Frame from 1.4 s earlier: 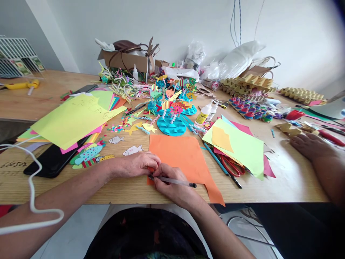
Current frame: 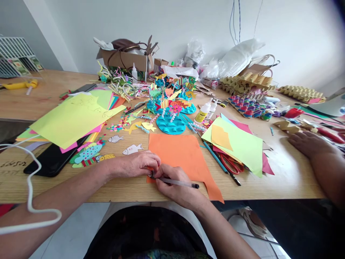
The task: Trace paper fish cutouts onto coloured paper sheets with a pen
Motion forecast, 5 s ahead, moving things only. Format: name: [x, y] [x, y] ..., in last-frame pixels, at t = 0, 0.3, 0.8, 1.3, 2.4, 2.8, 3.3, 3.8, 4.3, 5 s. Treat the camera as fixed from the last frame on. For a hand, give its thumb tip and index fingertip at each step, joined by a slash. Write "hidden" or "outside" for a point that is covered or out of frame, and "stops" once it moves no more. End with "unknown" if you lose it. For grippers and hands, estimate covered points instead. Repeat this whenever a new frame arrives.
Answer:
clear pen with black cap: [176, 182] [182, 182] [183, 182] [183, 184] [188, 183] [189, 178] [192, 174] [192, 174] [197, 178] [201, 181]
long white paper fish cutout: hidden [156, 175] [157, 174] [160, 175] [163, 175] stops
left hand: [155, 172]/[154, 179] [154, 171]/[156, 177] [154, 171]/[156, 181] [158, 173]/[157, 183] [157, 175]/[159, 184] [157, 173]/[162, 183] [159, 174]/[162, 184] [153, 174]/[168, 181] [152, 174]/[168, 180] [151, 174]/[172, 182]
right hand: [158, 180]/[155, 182] [166, 183]/[161, 185] [168, 183]/[164, 185] [169, 185]/[165, 186] [173, 184]/[170, 185] [174, 182]/[171, 182] [176, 177]/[175, 177] [177, 177]/[175, 177] [182, 181]/[180, 181] [186, 183]/[184, 184]

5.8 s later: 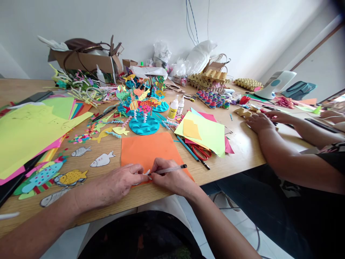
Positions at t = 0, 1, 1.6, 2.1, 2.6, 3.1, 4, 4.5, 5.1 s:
clear pen with black cap: [167, 170] [170, 169] [170, 168] [169, 165] [166, 165] [164, 167] [154, 165] [147, 166] [144, 166]
long white paper fish cutout: [141, 178] [141, 178] [141, 178] [140, 178] [142, 177] [141, 177] [134, 178] [133, 177] [131, 178]
left hand: [126, 180]/[149, 183] [126, 181]/[147, 180] [127, 181]/[146, 182] [128, 180]/[148, 181] [128, 180]/[148, 181] [127, 184]/[145, 183] [123, 193]/[141, 185] [122, 195]/[142, 184] [124, 191]/[142, 183]
right hand: [154, 176]/[153, 176] [156, 172]/[157, 173] [156, 171]/[156, 171] [156, 169]/[155, 170] [154, 172]/[153, 172] [151, 174]/[150, 174] [144, 173]/[142, 173] [141, 173]/[138, 173] [136, 174]/[134, 173]

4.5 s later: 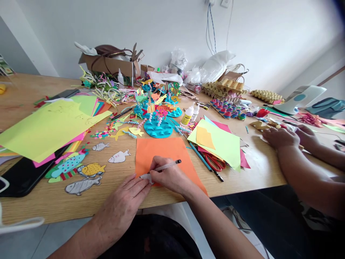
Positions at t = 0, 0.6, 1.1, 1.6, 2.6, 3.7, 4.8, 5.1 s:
clear pen with black cap: [161, 168] [158, 169] [155, 167] [152, 166] [153, 167] [190, 188] [194, 188] [197, 189]
long white paper fish cutout: [147, 178] [144, 178] [141, 180] [139, 180] hidden [153, 179] [148, 168] [122, 162]
left hand: [136, 193]/[154, 185] [138, 190]/[154, 184] [141, 195]/[153, 185] [143, 196]/[155, 185] [143, 197]/[155, 187] [144, 188]/[152, 183] [144, 169]/[145, 169] [117, 165]/[123, 159]
right hand: [154, 174]/[153, 174] [150, 175]/[148, 174] [145, 177]/[144, 175] [142, 179]/[141, 177] [141, 180]/[141, 179] [171, 172]/[168, 173] [175, 174]/[172, 174] [176, 175]/[173, 175]

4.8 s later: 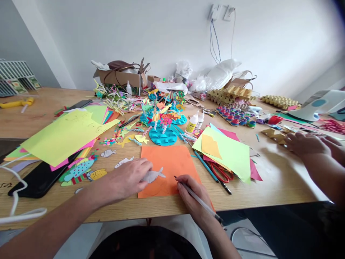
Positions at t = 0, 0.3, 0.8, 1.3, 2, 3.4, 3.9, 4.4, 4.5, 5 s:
clear pen with black cap: [198, 199] [201, 201] [205, 211] [209, 211] [251, 213] [187, 192] [240, 199] [205, 204] [202, 203] [199, 199]
long white paper fish cutout: [152, 176] [127, 169] [121, 184] stops
striped grey paper fish cutout: [79, 191] [82, 191] [87, 190] [91, 190] [100, 187] [180, 186] stops
left hand: [147, 177]/[149, 177] [123, 171]/[129, 166] [109, 179]/[116, 173] [80, 195]/[89, 188] [90, 191]/[99, 184] [157, 185]/[172, 191] [158, 187]/[175, 190] stops
right hand: [179, 183]/[176, 183] [180, 184]/[177, 185] [181, 188]/[177, 188] [185, 193]/[181, 191] [214, 180]/[210, 178] [188, 181]/[180, 174] [215, 172]/[211, 173] [191, 189]/[184, 186] [189, 190]/[182, 186] [186, 186]/[181, 184]

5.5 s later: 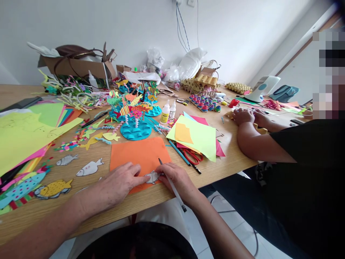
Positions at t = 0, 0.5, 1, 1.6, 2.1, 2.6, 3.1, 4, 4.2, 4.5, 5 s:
clear pen with black cap: [172, 185] [172, 184] [172, 183] [185, 175] [175, 174] [171, 173] [169, 174] [164, 181] [164, 183] [165, 182] [174, 183]
left hand: [132, 180]/[150, 181] [131, 173]/[148, 179] [135, 180]/[147, 183] [142, 177]/[151, 187] [146, 175]/[147, 186] [147, 174]/[148, 185] [146, 174]/[148, 186] [145, 173]/[144, 183] [146, 172]/[144, 183] [145, 172]/[145, 184] [144, 174]/[148, 186]
right hand: [162, 175]/[155, 176] [161, 175]/[154, 175] [161, 176]/[155, 175] [165, 167]/[158, 166] [159, 184]/[156, 184] [157, 184]/[155, 184] [155, 184]/[152, 185] [147, 181]/[145, 182] [147, 181]/[145, 181] [148, 182]/[146, 184] [157, 185]/[155, 187]

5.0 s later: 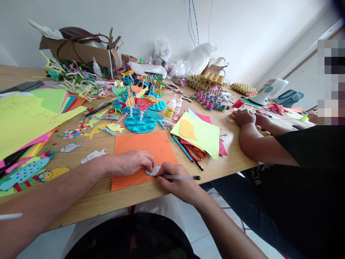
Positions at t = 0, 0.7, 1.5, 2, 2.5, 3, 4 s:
clear pen with black cap: [178, 177] [179, 174] [182, 172] [182, 172] [179, 171] [180, 171] [185, 166]
striped grey paper fish cutout: [154, 170] [157, 171] [160, 170] stops
left hand: [148, 167]/[151, 178] [150, 172]/[157, 180] [149, 174]/[158, 183] [153, 175]/[164, 182] [150, 176]/[159, 185] [149, 175]/[159, 184] [150, 173]/[159, 181]
right hand: [161, 178]/[158, 180] [163, 178]/[160, 179] [167, 178]/[164, 178] [167, 178]/[164, 177] [164, 177]/[161, 177] [166, 177]/[163, 177] [171, 170]/[169, 171]

